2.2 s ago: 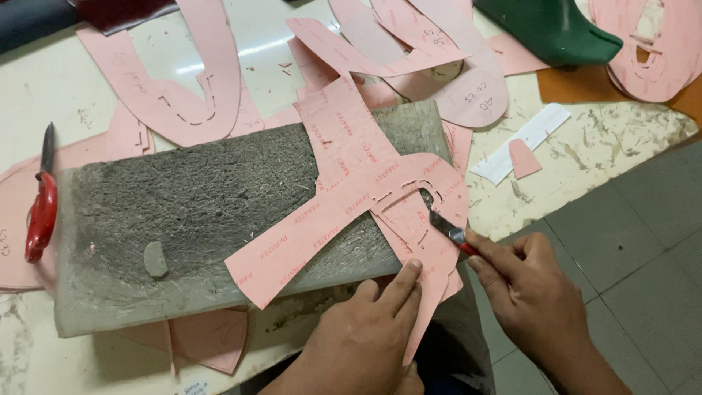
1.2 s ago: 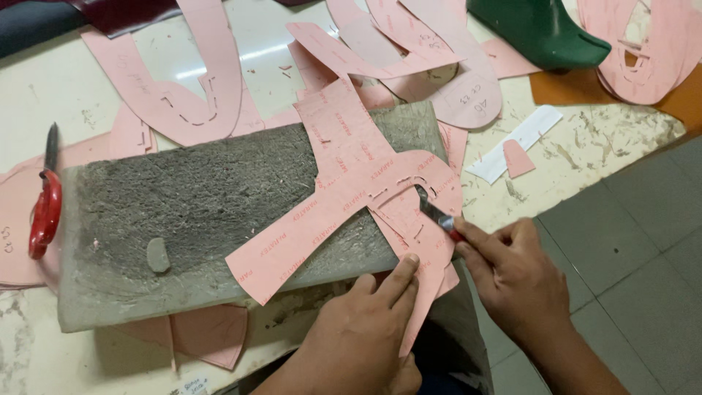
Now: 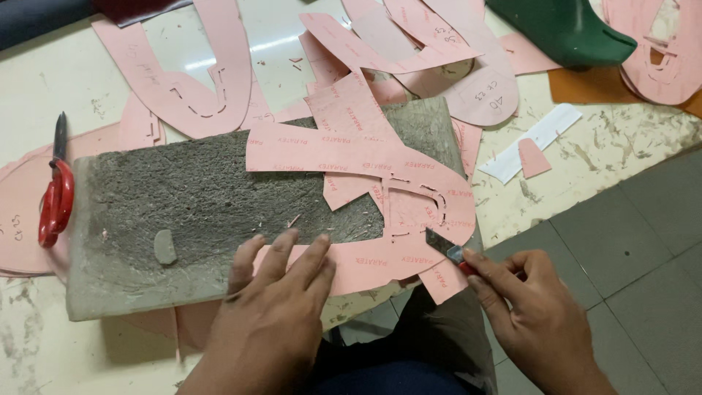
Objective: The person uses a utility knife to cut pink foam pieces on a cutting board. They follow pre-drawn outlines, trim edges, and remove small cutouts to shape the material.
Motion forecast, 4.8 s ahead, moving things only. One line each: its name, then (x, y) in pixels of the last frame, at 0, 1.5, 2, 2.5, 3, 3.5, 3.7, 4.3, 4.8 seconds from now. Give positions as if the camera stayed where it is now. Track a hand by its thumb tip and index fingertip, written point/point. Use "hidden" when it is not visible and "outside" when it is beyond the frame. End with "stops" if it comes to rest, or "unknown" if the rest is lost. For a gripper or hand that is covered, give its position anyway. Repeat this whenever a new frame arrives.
red utility knife: (457, 257) (465, 260) (463, 242) (466, 262) (467, 245) (472, 255) (470, 230) (465, 258) (461, 256)
U-shaped pink pattern piece with crossbar: (384, 208) (387, 206) (387, 207) (410, 186) (411, 187) (410, 185) (413, 186) (406, 203) (405, 201)
left hand: (315, 310)/(343, 261) (374, 286)/(401, 271) (380, 291)/(394, 282) (392, 260)/(395, 242) (422, 277)/(419, 251) (438, 279)/(431, 255) (443, 280)/(437, 253) (428, 301)/(424, 266) (421, 301)/(421, 267)
right hand: (467, 281)/(466, 254) (477, 279)/(476, 250) (477, 269)/(475, 242) (477, 288)/(477, 257) (480, 272)/(480, 246) (484, 273)/(483, 247) (483, 258)/(481, 232) (475, 282)/(476, 256) (468, 272)/(468, 241)

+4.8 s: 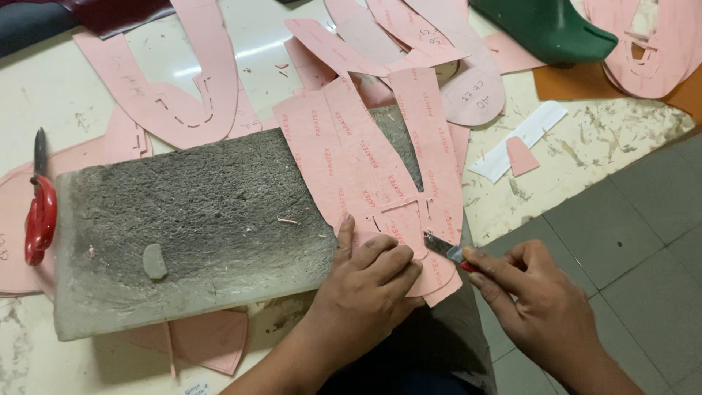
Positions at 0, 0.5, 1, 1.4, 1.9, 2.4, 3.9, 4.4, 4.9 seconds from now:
red utility knife: (456, 256) (451, 247) (451, 241) (446, 231) (460, 210) (458, 233) (622, 296) (451, 258) (451, 253)
U-shaped pink pattern piece with crossbar: (397, 203) (395, 212) (395, 212) (393, 213) (395, 213) (397, 210) (436, 247) (437, 265) (438, 264)
left hand: (418, 304)/(416, 269) (405, 323)/(409, 287) (406, 321)/(407, 285) (408, 322)/(407, 287) (408, 323)/(407, 286) (401, 306)/(401, 277) (332, 256)/(325, 226) (381, 239)/(374, 221) (386, 244)/(375, 224)
right hand: (464, 272)/(463, 241) (465, 276)/(464, 249) (460, 260)/(460, 235) (458, 258)/(459, 234) (478, 238)/(481, 215) (467, 267)/(469, 231) (575, 293)/(582, 248) (460, 289)/(461, 257) (463, 283)/(465, 254)

